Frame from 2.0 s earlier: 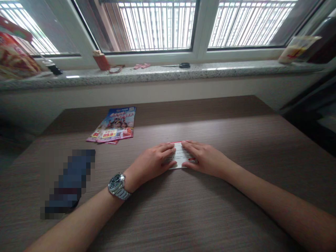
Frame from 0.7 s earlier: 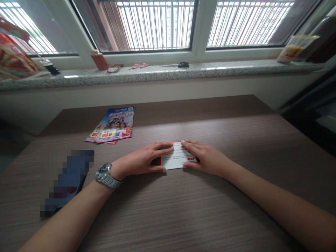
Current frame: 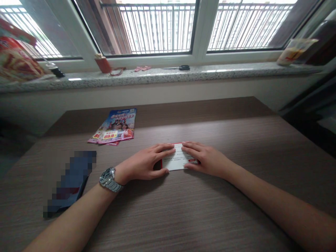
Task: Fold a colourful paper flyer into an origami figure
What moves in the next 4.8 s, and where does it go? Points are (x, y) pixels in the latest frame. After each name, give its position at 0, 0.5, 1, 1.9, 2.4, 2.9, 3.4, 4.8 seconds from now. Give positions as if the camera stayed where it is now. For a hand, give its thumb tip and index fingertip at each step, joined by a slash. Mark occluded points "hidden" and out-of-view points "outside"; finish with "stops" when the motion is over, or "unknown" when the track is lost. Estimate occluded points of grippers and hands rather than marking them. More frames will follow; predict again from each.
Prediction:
folded colourful paper flyer: (179, 157) (178, 152) (176, 149) (179, 155) (179, 155) (180, 159) (181, 159) (178, 157)
left hand: (168, 172)/(179, 152) (172, 167)/(178, 151) (172, 161)/(176, 149) (172, 161)/(178, 151) (171, 160)/(178, 150) (170, 157)/(175, 145) (170, 155)/(175, 144) (178, 167)/(181, 147)
right hand: (186, 166)/(180, 150) (187, 161)/(182, 152) (189, 158)/(183, 153) stops

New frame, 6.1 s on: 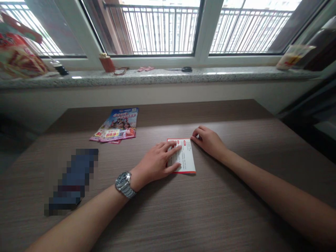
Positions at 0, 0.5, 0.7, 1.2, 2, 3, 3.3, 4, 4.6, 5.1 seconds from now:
left hand: (179, 165)/(183, 147) (179, 163)/(181, 146) (178, 163)/(181, 146) (174, 157)/(182, 146) (170, 153)/(174, 139) (181, 165)/(184, 146) stops
right hand: (192, 137)/(194, 139) (191, 151)/(195, 152) (193, 162)/(197, 162) (194, 160)/(187, 152) (195, 159)/(188, 151) (193, 157)/(195, 157) (194, 164)/(195, 163) (194, 153)/(195, 154) (190, 136)/(192, 137) (190, 136)/(191, 137)

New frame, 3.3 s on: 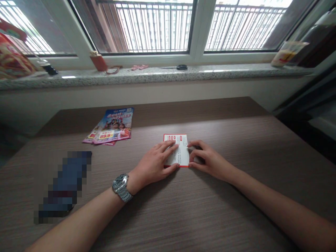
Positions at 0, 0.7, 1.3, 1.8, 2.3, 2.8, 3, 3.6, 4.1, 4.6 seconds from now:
right hand: (190, 164)/(191, 163) (190, 153)/(191, 154) (186, 135)/(188, 136) (186, 136)/(188, 137) (188, 144)/(189, 144) (190, 157)/(191, 157) (190, 159)/(192, 160) (186, 136)/(188, 137) (186, 132)/(188, 134) (189, 151)/(190, 151)

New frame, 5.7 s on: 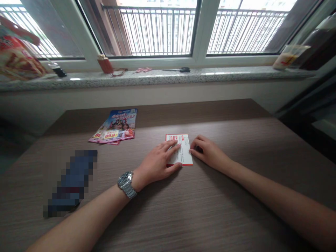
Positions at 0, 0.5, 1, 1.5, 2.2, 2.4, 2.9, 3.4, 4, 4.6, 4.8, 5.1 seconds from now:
right hand: (191, 151)/(192, 151) (188, 132)/(191, 134) (189, 142)/(191, 142) (192, 160)/(193, 160) (192, 163)/(194, 162) (191, 161)/(193, 162) (191, 161)/(187, 154) (191, 161)/(185, 153) (193, 163)/(188, 158) (194, 158)/(190, 158) (193, 162)/(189, 156) (193, 165)/(188, 158)

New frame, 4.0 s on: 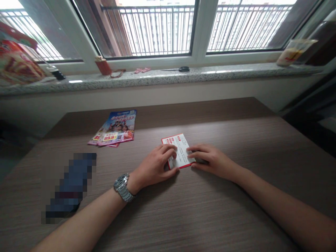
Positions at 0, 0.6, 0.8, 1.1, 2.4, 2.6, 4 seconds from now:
left hand: (177, 169)/(177, 161) (179, 172)/(179, 162) (178, 166)/(179, 162) (176, 160)/(179, 160) (174, 158)/(176, 156) (173, 156)/(175, 153) (174, 154)/(177, 149)
right hand: (193, 165)/(188, 160) (194, 160)/(190, 161) (194, 164)/(189, 158) (193, 167)/(189, 160) (194, 156)/(191, 156) (194, 155)/(193, 156) (189, 151)/(186, 145)

